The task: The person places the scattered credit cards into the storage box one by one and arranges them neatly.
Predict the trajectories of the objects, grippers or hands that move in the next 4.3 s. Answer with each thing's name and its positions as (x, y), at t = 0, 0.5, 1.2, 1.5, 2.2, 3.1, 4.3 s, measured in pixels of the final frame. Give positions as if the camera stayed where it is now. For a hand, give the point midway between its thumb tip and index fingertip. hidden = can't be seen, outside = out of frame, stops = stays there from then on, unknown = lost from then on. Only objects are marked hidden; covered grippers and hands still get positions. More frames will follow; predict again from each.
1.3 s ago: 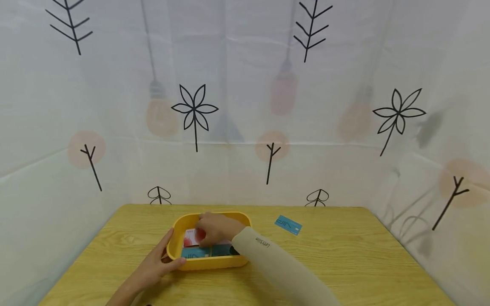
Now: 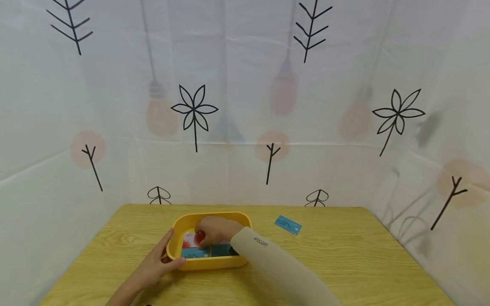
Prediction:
right hand: (203, 244) (203, 243) (208, 230) (218, 229) (246, 229) (273, 227) (291, 228)

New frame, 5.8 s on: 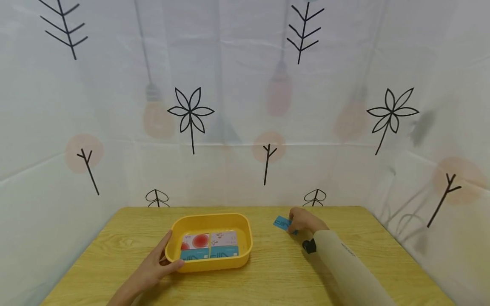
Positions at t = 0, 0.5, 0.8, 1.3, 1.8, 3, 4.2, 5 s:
blue credit card: (286, 225) (286, 225) (286, 225) (285, 225) (286, 224) (287, 224) (288, 223) (278, 218)
right hand: (295, 227) (296, 227) (296, 227) (296, 226) (295, 226) (294, 225) (297, 227) (286, 220)

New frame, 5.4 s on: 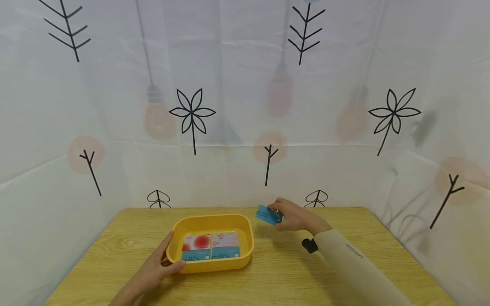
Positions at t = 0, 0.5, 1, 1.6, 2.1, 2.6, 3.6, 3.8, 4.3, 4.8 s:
blue credit card: (269, 216) (254, 216) (238, 219) (228, 225) (226, 228) (224, 232) (223, 236) stops
right hand: (277, 218) (262, 218) (245, 222) (235, 227) (233, 231) (232, 235) (231, 239) stops

